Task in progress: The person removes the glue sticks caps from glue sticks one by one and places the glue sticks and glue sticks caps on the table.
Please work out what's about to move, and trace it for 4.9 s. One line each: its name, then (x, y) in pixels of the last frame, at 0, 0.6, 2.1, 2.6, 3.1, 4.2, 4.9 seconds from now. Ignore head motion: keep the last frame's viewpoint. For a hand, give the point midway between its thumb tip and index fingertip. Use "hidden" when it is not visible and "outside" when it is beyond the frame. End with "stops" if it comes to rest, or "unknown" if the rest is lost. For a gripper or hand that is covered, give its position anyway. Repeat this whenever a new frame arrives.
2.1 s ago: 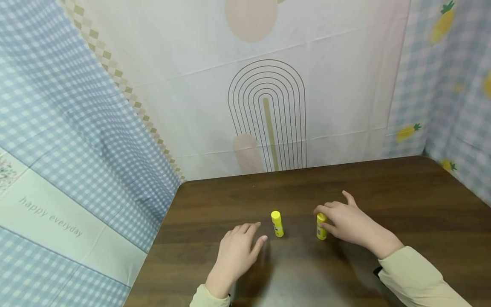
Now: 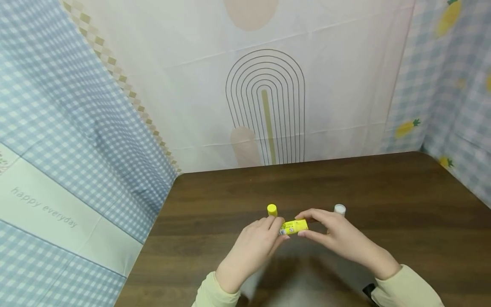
right hand: (299, 228) (303, 236) (299, 236) (299, 230) (299, 230) (305, 240) (303, 229)

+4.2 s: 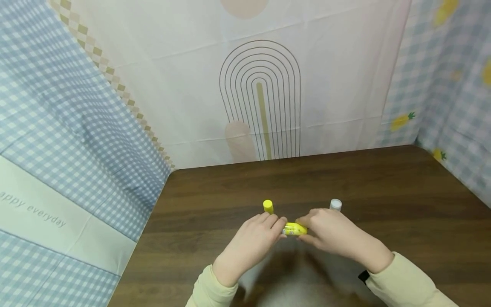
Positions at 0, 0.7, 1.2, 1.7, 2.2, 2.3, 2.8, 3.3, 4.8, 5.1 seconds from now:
left hand: (285, 231) (286, 228) (286, 225) (284, 228) (284, 222) stops
right hand: (302, 236) (300, 226) (300, 230) (300, 234) (300, 224) (300, 223) (299, 231) (301, 230) (300, 226) (300, 226)

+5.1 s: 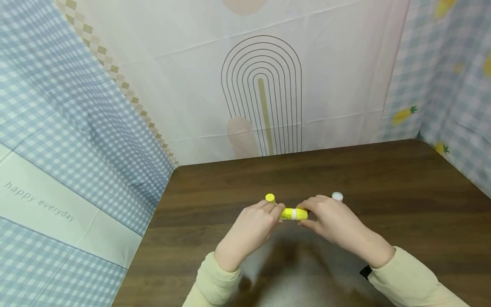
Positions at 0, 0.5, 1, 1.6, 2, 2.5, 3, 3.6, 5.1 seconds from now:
yellow glue stick cap: (302, 214) (300, 216) (301, 215) (299, 214) (298, 211) (298, 209) (301, 210) (302, 210) (315, 207)
right hand: (301, 220) (297, 221) (299, 221) (299, 218) (300, 214) (298, 213) (302, 214) (304, 214) (313, 210)

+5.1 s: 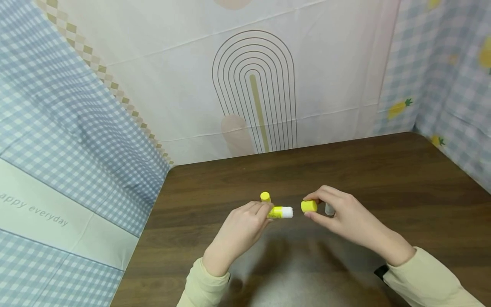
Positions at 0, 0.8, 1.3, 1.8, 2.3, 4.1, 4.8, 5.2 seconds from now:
yellow glue stick: (277, 212) (269, 215) (266, 217) (263, 217) (261, 218) (203, 216) (203, 224) (202, 225)
yellow glue stick cap: (309, 206) (362, 200) (384, 212) (402, 224) (405, 227) stops
left hand: (273, 215) (265, 217) (262, 218) (258, 220) (257, 220) (207, 217) (207, 226) (206, 227)
right hand: (308, 210) (359, 203) (381, 215) (400, 225) (406, 226) stops

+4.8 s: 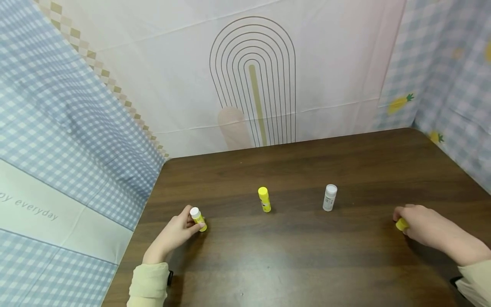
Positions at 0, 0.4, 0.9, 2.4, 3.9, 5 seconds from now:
yellow glue stick: (265, 200) (265, 200) (265, 200) (265, 200) (259, 190) (253, 193)
left hand: (204, 222) (202, 223) (203, 221) (262, 204) (263, 195) (255, 195)

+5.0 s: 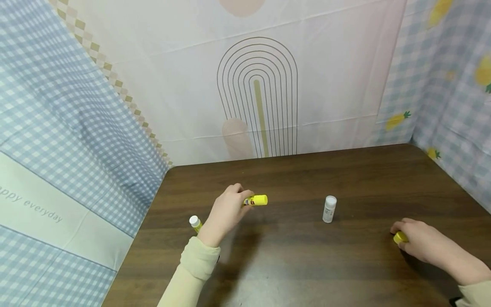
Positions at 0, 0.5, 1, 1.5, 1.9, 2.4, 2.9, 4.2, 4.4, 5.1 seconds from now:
yellow glue stick: (254, 200) (251, 201) (256, 204) (277, 208) (287, 211) (287, 212) (286, 214) (289, 214) (288, 215) (284, 218)
left hand: (255, 202) (252, 203) (257, 205) (274, 208) (281, 210) (282, 213) (282, 214) (281, 212) (281, 213) (281, 220)
right hand: (396, 239) (394, 239) (376, 222) (312, 214) (290, 214) (291, 215) (291, 216) (291, 219) stops

